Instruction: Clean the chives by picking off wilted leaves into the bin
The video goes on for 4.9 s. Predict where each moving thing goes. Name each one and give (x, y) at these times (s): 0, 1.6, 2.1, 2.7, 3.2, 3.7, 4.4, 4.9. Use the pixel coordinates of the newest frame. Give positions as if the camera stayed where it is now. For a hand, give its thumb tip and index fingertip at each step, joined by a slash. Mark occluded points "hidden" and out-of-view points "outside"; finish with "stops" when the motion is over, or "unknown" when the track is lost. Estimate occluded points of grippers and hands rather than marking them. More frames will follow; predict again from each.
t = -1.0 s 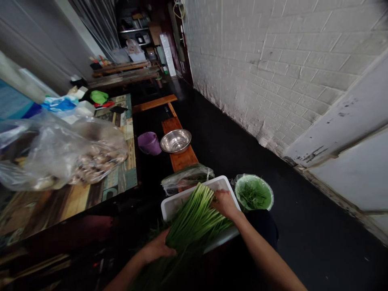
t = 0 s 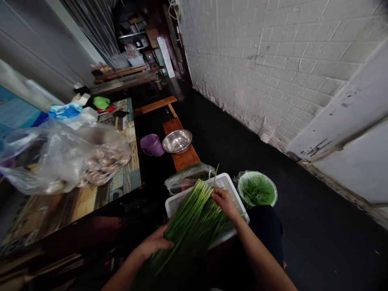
bunch of green chives: (188, 226) hidden hidden (194, 218) (195, 220) (198, 226) (200, 222) (201, 223)
wilted chive leaf: (215, 178) (258, 171) hidden hidden hidden hidden hidden hidden
wilted chive leaf: hidden hidden hidden hidden hidden hidden (218, 184) (231, 179)
right hand: (212, 194)/(214, 198) (244, 184)/(243, 187) (264, 187)/(265, 189) (217, 191)/(217, 192) (221, 187)/(219, 176) (216, 201)/(217, 199) (222, 195)/(223, 195) (230, 188)/(230, 188)

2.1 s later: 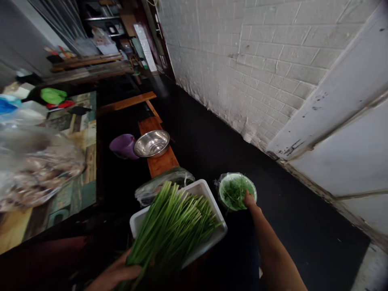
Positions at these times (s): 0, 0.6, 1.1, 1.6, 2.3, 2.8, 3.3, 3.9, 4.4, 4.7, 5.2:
bunch of green chives: hidden (159, 240) (160, 242) (164, 249) (163, 248) (163, 249) (169, 241) (174, 233) (170, 241) (169, 242) (170, 237)
wilted chive leaf: hidden hidden hidden hidden (186, 198) (201, 192) (221, 165) hidden hidden hidden hidden
right hand: (244, 191)/(244, 192) (185, 206)/(187, 206) (189, 203)/(189, 188) (183, 219)/(186, 215) (189, 213)/(191, 212) (199, 203)/(201, 202) (223, 184)/(224, 186) (229, 184)/(229, 182) (183, 215)/(185, 212) (177, 214)/(183, 214) (193, 204)/(194, 208)

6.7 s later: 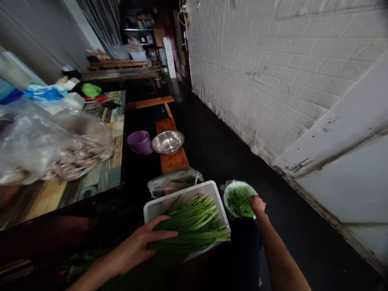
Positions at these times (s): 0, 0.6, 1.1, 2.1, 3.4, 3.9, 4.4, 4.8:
bunch of green chives: (183, 228) (181, 231) (179, 230) (182, 222) (180, 227) (180, 223) (175, 228) (170, 232)
left hand: (140, 255)/(174, 234) (145, 251)/(180, 237) (145, 245)/(180, 236) (147, 241)/(176, 229) (151, 243)/(167, 227) (166, 235)/(172, 216) (159, 243)/(170, 218) (155, 244)/(166, 217)
right hand: (250, 199)/(248, 200) (196, 212)/(197, 211) (200, 209)/(191, 205) (248, 183)/(249, 184) (264, 208)/(262, 207) (240, 191)/(243, 190) (196, 188)/(193, 191) (192, 199)/(193, 205)

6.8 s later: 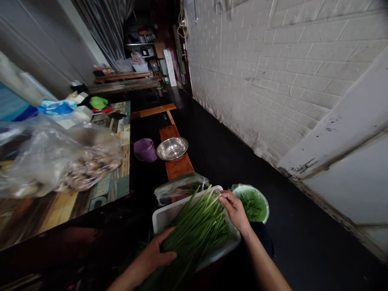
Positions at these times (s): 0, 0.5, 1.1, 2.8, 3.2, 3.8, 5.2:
bunch of green chives: (191, 233) (192, 235) (194, 237) hidden (195, 227) (193, 230) (180, 235)
wilted chive leaf: hidden hidden hidden (231, 199) (251, 195) hidden hidden
left hand: (174, 252)/(178, 228) (176, 255)/(181, 230) (182, 252)/(186, 228) unknown
right hand: (220, 196)/(219, 201) (247, 189)/(244, 192) (223, 202)/(223, 196) (238, 192)/(235, 195) (269, 195)/(268, 193) (228, 189)/(226, 194) (238, 197)/(236, 196)

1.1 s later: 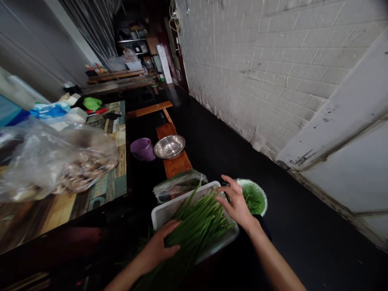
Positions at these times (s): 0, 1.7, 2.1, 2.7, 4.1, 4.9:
bunch of green chives: (191, 231) hidden (192, 222) (190, 224) (178, 230) (173, 236)
wilted chive leaf: hidden (227, 193) (249, 189) hidden hidden hidden
right hand: (218, 196)/(218, 190) (234, 186)/(231, 189) (266, 188)/(265, 187) (224, 184)/(222, 188) (235, 191)/(233, 191) (234, 212)/(233, 217)

